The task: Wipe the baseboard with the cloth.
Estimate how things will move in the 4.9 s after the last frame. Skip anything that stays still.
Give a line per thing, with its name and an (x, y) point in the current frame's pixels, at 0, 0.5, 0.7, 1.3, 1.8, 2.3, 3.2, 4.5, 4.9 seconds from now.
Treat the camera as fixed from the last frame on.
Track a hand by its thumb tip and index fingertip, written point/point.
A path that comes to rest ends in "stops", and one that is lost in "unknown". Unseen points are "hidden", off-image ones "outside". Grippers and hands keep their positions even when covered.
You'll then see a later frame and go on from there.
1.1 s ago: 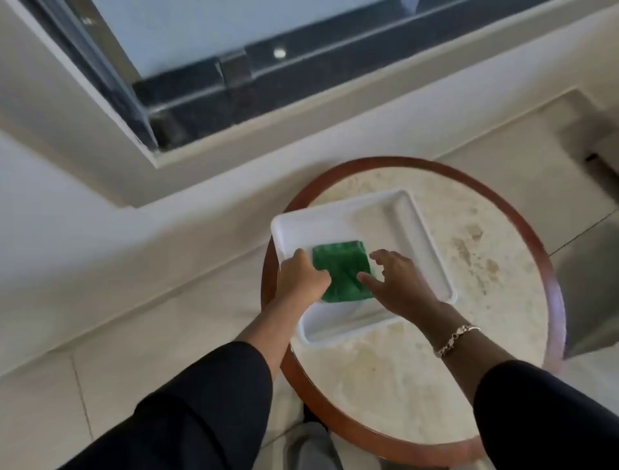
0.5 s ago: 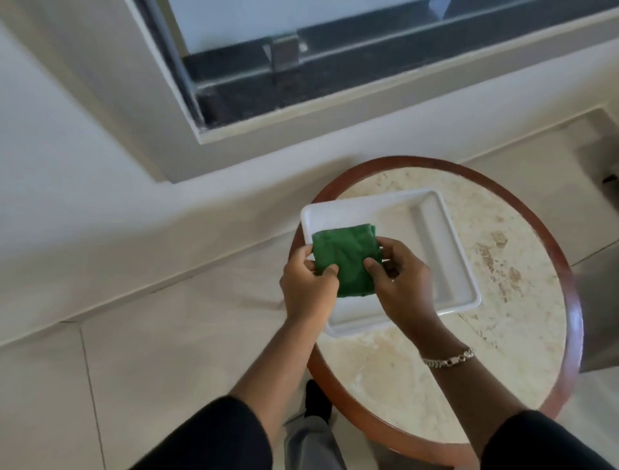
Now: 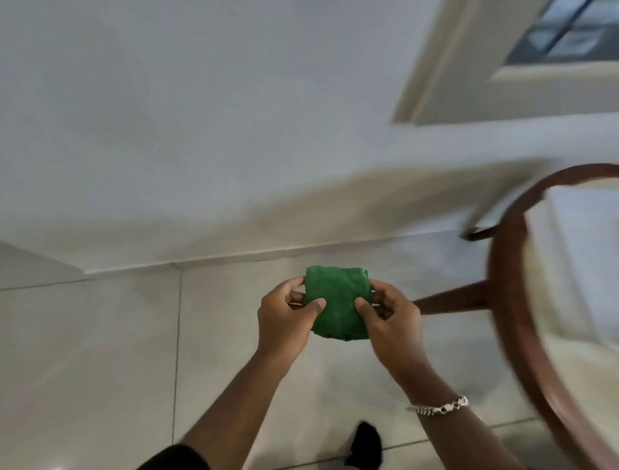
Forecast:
green cloth: (339, 302) (269, 294) (273, 282) (304, 263) (286, 264) (263, 272) (273, 266) (276, 269) (304, 265)
left hand: (322, 300)/(311, 275) (248, 304)/(244, 290) (249, 299)/(243, 282) (251, 298)/(243, 277) (239, 297)/(230, 275) (232, 295)/(221, 274) stops
right hand: (357, 302)/(360, 283) (279, 292)/(280, 284) (285, 279)/(287, 271) (296, 267)/(301, 259) (282, 272)/(282, 261) (252, 280)/(254, 268) (271, 276)/(266, 264) (270, 274)/(270, 263) (299, 271)/(301, 261)

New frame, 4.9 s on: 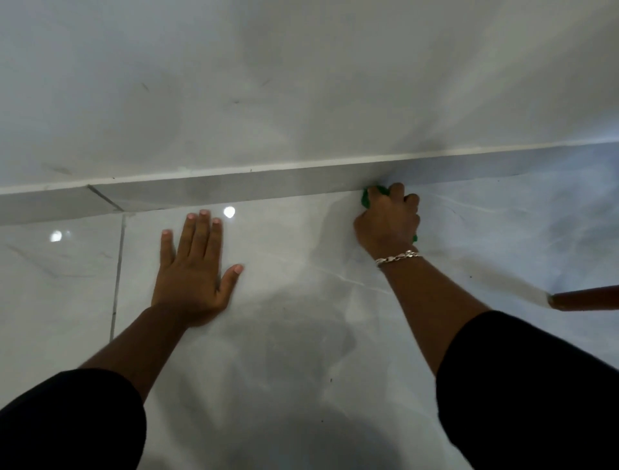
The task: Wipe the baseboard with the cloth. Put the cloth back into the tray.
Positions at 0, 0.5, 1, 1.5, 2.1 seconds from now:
green cloth: (385, 205) (364, 193) (300, 233) hidden hidden
left hand: (237, 266)/(215, 221) (238, 265)/(218, 219) (243, 171)/(293, 210) unknown
right hand: (377, 216)/(375, 199) (359, 195)/(370, 175) (302, 211)/(306, 190) unknown

